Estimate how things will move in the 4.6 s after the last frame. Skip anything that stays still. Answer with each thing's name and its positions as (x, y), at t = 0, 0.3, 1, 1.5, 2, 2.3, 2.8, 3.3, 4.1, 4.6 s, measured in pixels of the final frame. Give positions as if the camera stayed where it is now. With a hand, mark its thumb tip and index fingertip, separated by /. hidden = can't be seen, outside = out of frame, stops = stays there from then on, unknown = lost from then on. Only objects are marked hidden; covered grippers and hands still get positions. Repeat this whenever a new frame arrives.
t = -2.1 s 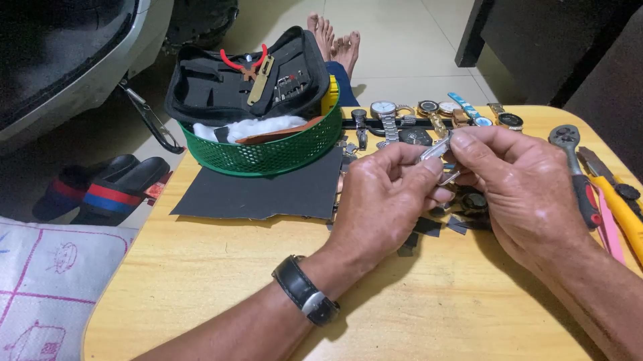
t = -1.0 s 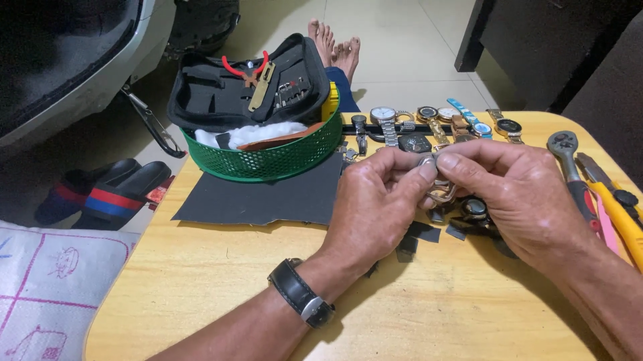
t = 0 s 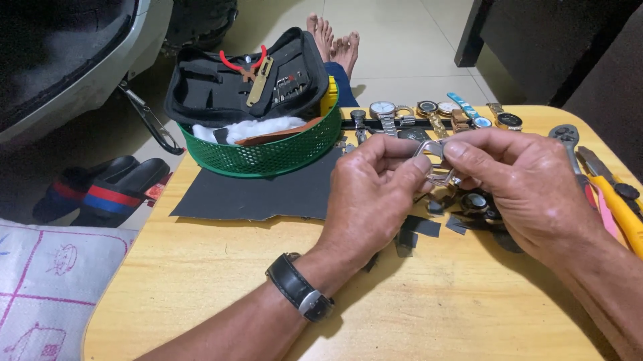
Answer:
silver metal watch case: (434, 162) (436, 165) (431, 160) (437, 163) (438, 167) (437, 170) (425, 157) (438, 170) (429, 166) (435, 179)
left hand: (423, 168)/(422, 154) (425, 169)/(422, 152) (419, 161)/(417, 147) (424, 166)/(423, 152) (428, 172)/(429, 158) (423, 170)/(428, 158) (411, 150)/(414, 142) (430, 165)/(430, 157) (420, 169)/(427, 165) (429, 180)/(436, 176)
right hand: (456, 158)/(447, 148) (453, 160)/(445, 151) (450, 160)/(444, 155) (450, 161)/(440, 151) (451, 160)/(442, 153) (449, 162)/(442, 157) (447, 160)/(441, 157) (448, 159)/(440, 155) (450, 157)/(442, 149) (444, 166)/(435, 159)

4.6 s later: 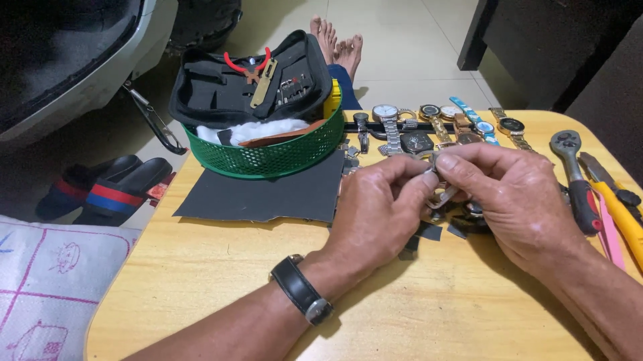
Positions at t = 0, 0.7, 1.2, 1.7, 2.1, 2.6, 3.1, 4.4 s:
silver metal watch case: (437, 183) (430, 171) (426, 175) (432, 180) (432, 179) (440, 182) (433, 176) (426, 157)
left hand: (431, 184)/(438, 180) (421, 176)/(426, 175) (414, 171)/(423, 164) (420, 183)/(408, 141) (420, 178)/(419, 167) (432, 183)/(429, 173) (421, 175)/(419, 165) (421, 161)/(423, 154)
right hand: (446, 170)/(437, 163) (452, 162)/(445, 154) (447, 174)/(438, 166) (443, 172)/(436, 165) (444, 170)/(436, 163) (444, 169)/(434, 161) (446, 169)/(437, 160) (454, 156)/(444, 147)

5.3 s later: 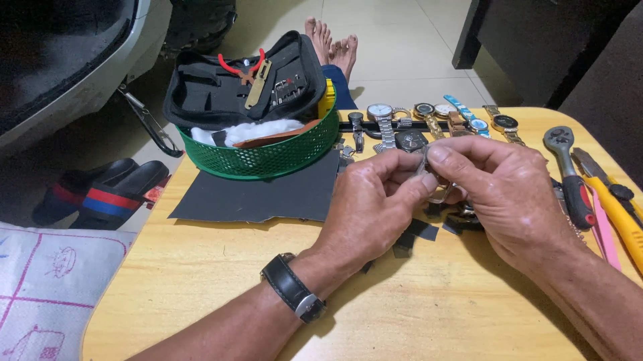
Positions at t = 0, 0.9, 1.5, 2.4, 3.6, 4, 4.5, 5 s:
silver metal watch case: (432, 180) (422, 167) (432, 176) (428, 169) (432, 175) (441, 170) (453, 172) (451, 167)
small dark sandpaper piece: (426, 153) (428, 151) (432, 151) (434, 150) (430, 153) (438, 141) (452, 143) (448, 144)
left hand: (430, 185)/(433, 171) (416, 176)/(416, 159) (424, 182)/(431, 162) (421, 175)/(425, 161) (430, 179)/(433, 168) (436, 170)/(440, 160) (447, 171)/(450, 159) (449, 169)/(453, 157)
right hand: (439, 163)/(431, 155) (441, 162)/(433, 154) (445, 160)/(435, 152) (446, 159)/(439, 155) (441, 162)/(433, 155) (444, 150)/(437, 143) (461, 155)/(453, 148) (457, 156)/(449, 145)

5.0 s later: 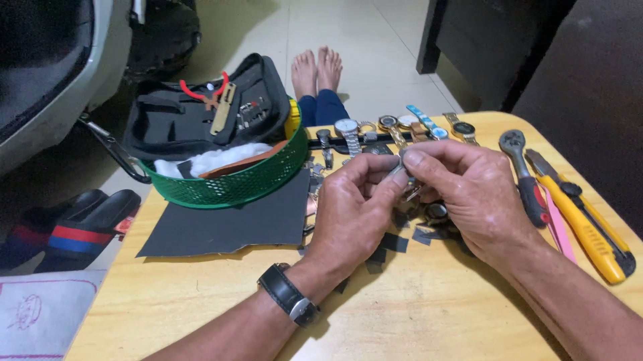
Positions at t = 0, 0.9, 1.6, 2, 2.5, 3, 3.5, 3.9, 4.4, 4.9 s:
silver metal watch case: (406, 178) (400, 167) (396, 179) (396, 178) (399, 179) (386, 172) (389, 177) (388, 165) (388, 176) (389, 172)
left hand: (403, 180)/(407, 168) (404, 170)/(395, 152) (397, 184)/(404, 174) (398, 183)/(398, 169) (392, 183)/(397, 162) (376, 173)/(378, 154) (379, 171)/(386, 159) (387, 173)/(373, 141) (384, 172)/(385, 154) (398, 188)/(402, 174)
right hand: (411, 167)/(405, 156) (421, 151)/(413, 143) (406, 170)/(399, 163) (406, 170)/(399, 161) (405, 169)/(398, 161) (403, 170)/(396, 161) (400, 172)/(394, 168) (405, 163)/(397, 156) (401, 166)/(395, 161) (404, 163)/(398, 148)

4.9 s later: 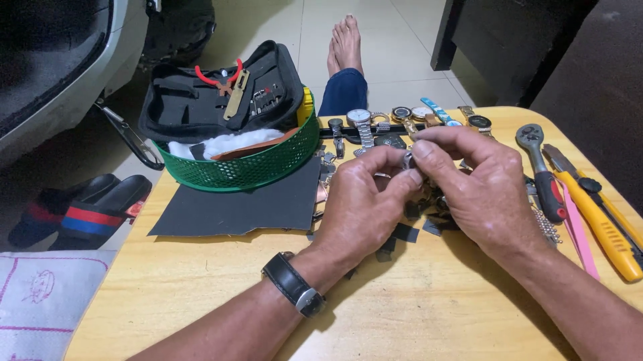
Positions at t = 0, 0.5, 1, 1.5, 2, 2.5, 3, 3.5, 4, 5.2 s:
small dark sandpaper piece: (413, 148) (407, 150) (417, 145) (416, 149) (414, 153) (432, 143) (438, 148) (420, 153) (418, 153) (421, 149)
left hand: (416, 179)/(421, 166) (418, 177)/(421, 169) (419, 171)/(423, 166) (414, 179)/(418, 171) (413, 172)/(398, 142) (412, 176)/(399, 147) (408, 173)/(397, 141) (408, 180)/(399, 144) (411, 181)/(405, 148) (418, 184)/(413, 145)
right hand: (423, 155)/(417, 139) (419, 158)/(411, 150) (428, 149)/(416, 139) (414, 163)/(400, 154) (422, 161)/(409, 141) (435, 154)/(422, 123) (444, 138)/(436, 125) (427, 157)/(424, 141) (427, 159)/(425, 139) (429, 151)/(430, 135)

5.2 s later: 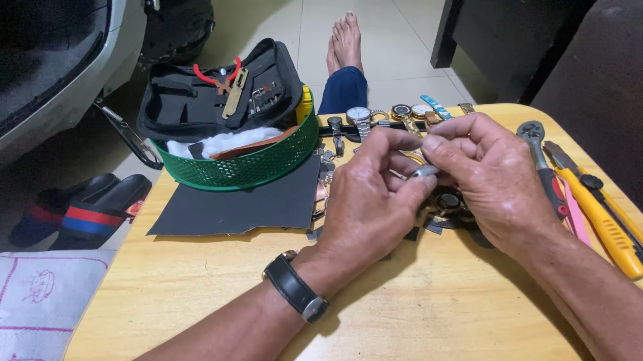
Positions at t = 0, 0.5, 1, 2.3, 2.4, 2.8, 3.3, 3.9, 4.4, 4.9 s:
silver metal watch case: (419, 166) (413, 162) (407, 165) (416, 166) (415, 167) (409, 175) (420, 178) (397, 164) (411, 157) (414, 165)
small dark sandpaper piece: (425, 146) (429, 150) (420, 165) (437, 140) (435, 140) (417, 143) (426, 148) (421, 152) (433, 145) (428, 154)
left hand: (422, 182)/(417, 143) (415, 175)/(404, 141) (411, 172)/(399, 141) (401, 170)/(425, 147) (407, 165)/(424, 146) (406, 157)/(412, 159) (418, 161)/(420, 161) (415, 165)/(417, 151) (406, 165)/(409, 153) (412, 170)/(414, 164)
right hand: (433, 149)/(434, 132) (437, 150)/(437, 135) (427, 158)/(415, 164) (450, 135)/(450, 134) (446, 137)/(445, 138) (428, 160)/(418, 136) (439, 154)/(426, 144) (437, 155)/(424, 142) (443, 151)/(438, 128) (438, 153)/(436, 137)

